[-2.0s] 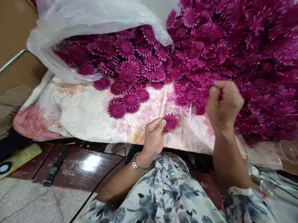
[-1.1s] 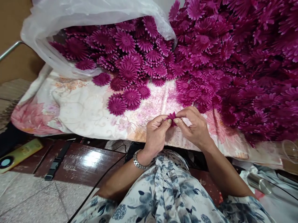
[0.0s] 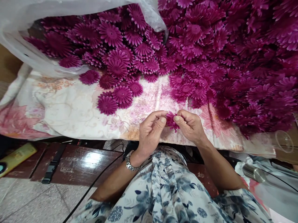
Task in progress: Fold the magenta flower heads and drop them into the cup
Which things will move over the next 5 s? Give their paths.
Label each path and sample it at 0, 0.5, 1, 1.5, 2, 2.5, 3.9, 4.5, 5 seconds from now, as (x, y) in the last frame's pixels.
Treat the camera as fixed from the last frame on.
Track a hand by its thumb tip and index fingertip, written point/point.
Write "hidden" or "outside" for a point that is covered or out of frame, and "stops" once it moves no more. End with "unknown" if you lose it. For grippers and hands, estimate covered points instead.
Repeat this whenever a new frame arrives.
magenta flower head: (171, 121) (171, 126) (180, 122) (175, 119) (175, 119) (173, 120) (190, 110) hidden hidden
magenta petal layer: hidden hidden (162, 116) (159, 122) (158, 126) (156, 125) (156, 104) hidden hidden
left hand: (166, 118)/(168, 113) (167, 119)/(167, 124) (155, 111)/(156, 114) (157, 118)/(165, 117) (168, 121)/(168, 125) (169, 122)/(169, 115) (152, 102)/(152, 105) (167, 86)/(174, 82) (122, 117)/(123, 108)
right hand: (173, 117)/(179, 126) (172, 125)/(178, 130) (180, 124)/(183, 126) (176, 121)/(175, 119) (174, 125)/(172, 117) (173, 120)/(176, 124) (191, 114)/(192, 117) (209, 86)/(205, 82) (123, 98)/(118, 89)

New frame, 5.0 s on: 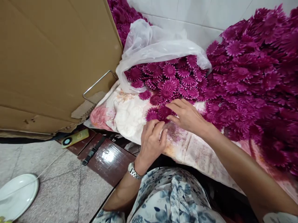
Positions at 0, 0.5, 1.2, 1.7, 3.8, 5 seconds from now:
stacked magenta flower head: (164, 113) (166, 110) (186, 121) (206, 129) hidden hidden
left hand: (165, 130)/(167, 123) (158, 119)/(161, 110) (163, 118)/(162, 105) (195, 132)/(193, 119) (211, 108)/(226, 104) (217, 106)/(231, 105)
right hand: (169, 115)/(166, 108) (170, 110)/(165, 105) (195, 122)/(190, 122) (218, 133)/(215, 130) (226, 110)/(211, 90) (232, 112)/(221, 86)

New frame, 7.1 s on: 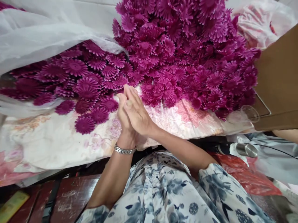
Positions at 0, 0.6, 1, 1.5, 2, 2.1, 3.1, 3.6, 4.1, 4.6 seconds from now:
stacked magenta flower head: hidden (139, 110) (149, 115) (150, 113) (155, 113) (156, 114) (158, 113) (152, 114) (146, 116) (139, 117)
left hand: (119, 91)/(132, 84) (128, 100)/(139, 99) (150, 116)/(146, 107) (156, 111)/(147, 108) (159, 113)/(154, 107) (159, 114)/(154, 108) (145, 108)/(154, 107) (137, 107)/(149, 104) (127, 108)/(143, 96) (132, 104)/(138, 103)
right hand: (121, 101)/(124, 86) (140, 113)/(140, 104) (153, 113)/(153, 108) (180, 112)/(178, 104) (237, 118)/(240, 115) (235, 119)/(238, 117) (154, 137)/(150, 126) (139, 112)/(136, 99) (127, 109)/(124, 89) (142, 99)/(133, 87)

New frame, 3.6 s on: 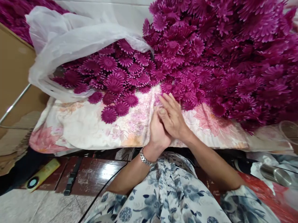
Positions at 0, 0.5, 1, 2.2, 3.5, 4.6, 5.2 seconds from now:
stacked magenta flower head: (172, 115) (166, 115) (159, 115) (164, 119) stops
left hand: (158, 106)/(170, 104) (150, 106)/(166, 95) (154, 102)/(160, 101) (168, 122)/(165, 112) (166, 117)/(167, 119) stops
right hand: (161, 110)/(158, 97) (152, 107)/(150, 87) (167, 98)/(160, 86) (176, 114)/(173, 114) (171, 115)/(172, 113) (196, 83)/(198, 79) (192, 90)/(192, 89)

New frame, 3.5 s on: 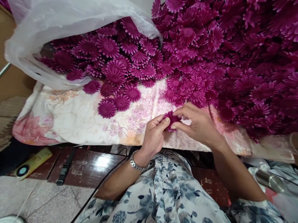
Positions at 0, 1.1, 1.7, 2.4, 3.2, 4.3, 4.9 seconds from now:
right hand: (177, 116)/(178, 113) (209, 83)/(212, 79) (204, 90)/(203, 89) (213, 78)/(215, 74) (192, 96)/(198, 87) (215, 81)/(222, 73) (208, 77)/(209, 78)

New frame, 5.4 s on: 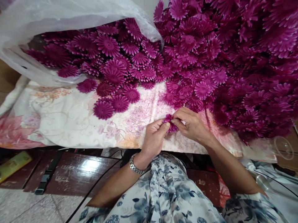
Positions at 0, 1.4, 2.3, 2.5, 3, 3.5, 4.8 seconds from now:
left hand: (174, 122)/(173, 124) (171, 120)/(170, 124) (171, 121)/(168, 128) (171, 121)/(169, 124) (171, 121)/(165, 130) (169, 120)/(165, 128) (169, 119)/(166, 127)
right hand: (171, 120)/(172, 124) (167, 121)/(169, 124) (171, 116)/(171, 121) (171, 119)/(171, 119) (178, 105)/(179, 112) (166, 120)/(168, 122) (165, 121)/(169, 122)

